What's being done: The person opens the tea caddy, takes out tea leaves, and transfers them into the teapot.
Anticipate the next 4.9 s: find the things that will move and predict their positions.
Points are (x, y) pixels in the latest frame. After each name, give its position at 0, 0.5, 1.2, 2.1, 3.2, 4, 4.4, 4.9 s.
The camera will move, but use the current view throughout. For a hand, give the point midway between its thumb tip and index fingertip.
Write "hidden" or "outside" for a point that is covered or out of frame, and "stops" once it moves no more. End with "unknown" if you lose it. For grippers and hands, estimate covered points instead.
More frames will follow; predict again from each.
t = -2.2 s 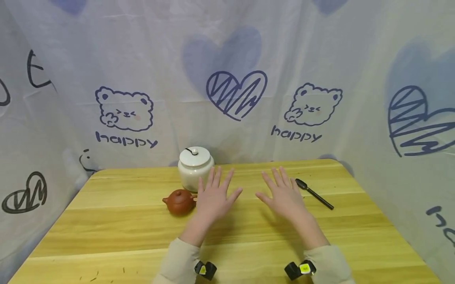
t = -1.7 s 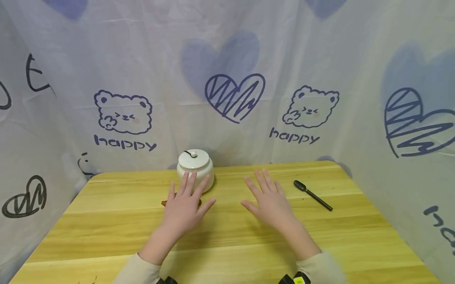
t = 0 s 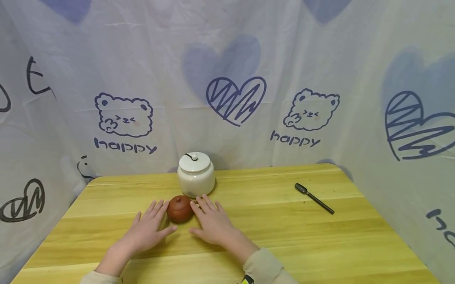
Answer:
red-brown clay teapot: (180, 210) (184, 211) (195, 212) (221, 213) (248, 209) (251, 207) stops
small red-brown teapot lid: (179, 202) (182, 203) (194, 204) (221, 205) (248, 201) stops
left hand: (174, 210) (178, 212) (188, 214) unknown

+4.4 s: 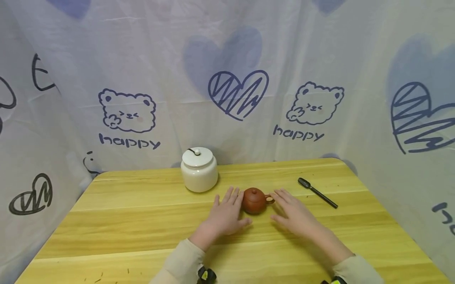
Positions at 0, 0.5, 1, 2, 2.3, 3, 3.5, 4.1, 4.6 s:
small red-brown teapot lid: (254, 194) (254, 194) (254, 194) (254, 194) (254, 194) (255, 193) (255, 191) (261, 187) (273, 179)
right hand: (267, 200) (268, 197) (267, 182) (249, 183) (249, 187) (250, 189) (251, 189) (259, 183) (269, 176)

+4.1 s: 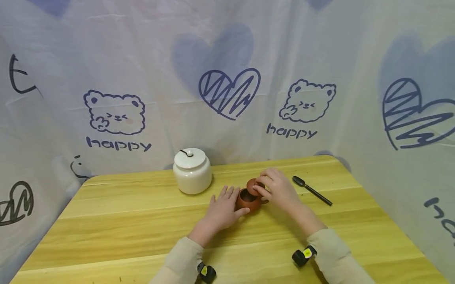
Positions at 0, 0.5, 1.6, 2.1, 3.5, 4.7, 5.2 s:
small red-brown teapot lid: (255, 187) (267, 178) (274, 185) (275, 188) stops
right hand: (253, 183) (263, 175) (270, 180) (270, 184) (278, 167) (257, 169) (233, 172)

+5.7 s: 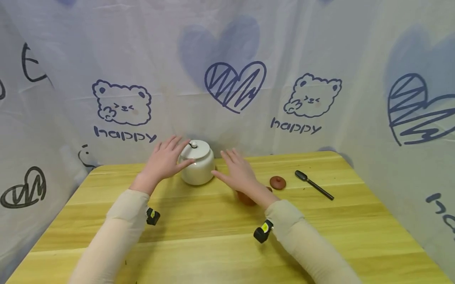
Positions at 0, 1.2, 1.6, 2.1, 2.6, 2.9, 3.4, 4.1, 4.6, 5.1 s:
white tea caddy lid with tassel: (195, 149) (195, 150) (195, 149) (195, 150) (193, 144) (187, 143) (172, 152) (142, 165) (137, 172) (154, 181)
left hand: (192, 150) (200, 149) (200, 148) (200, 148) (198, 142) (192, 143) (177, 150) (150, 162) (145, 169) (162, 178)

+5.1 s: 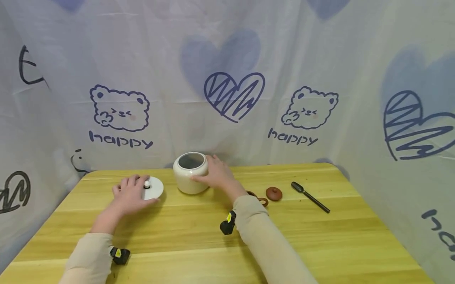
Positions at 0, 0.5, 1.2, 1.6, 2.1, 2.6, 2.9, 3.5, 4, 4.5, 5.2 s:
left hand: (157, 185) (161, 191) (162, 194) (160, 187) (157, 180) (159, 171) (162, 165) (177, 156) (183, 155) (186, 163) (187, 163)

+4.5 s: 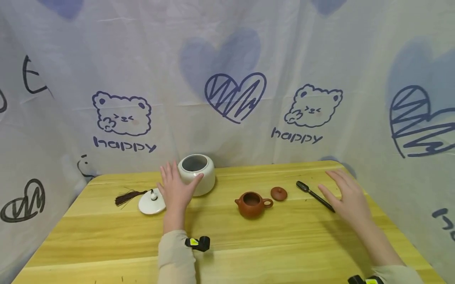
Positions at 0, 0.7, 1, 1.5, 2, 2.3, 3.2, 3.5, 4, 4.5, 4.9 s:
black long-handled tea scoop: (316, 196) (316, 196) (316, 196) (315, 197) (315, 197) (316, 196) (317, 189) (313, 186) (303, 185) (288, 179) (274, 173)
right hand: (316, 177) (327, 188) (324, 192) (323, 202) (327, 206) (328, 203) (330, 195) (328, 192) (319, 191) (304, 184) (292, 178)

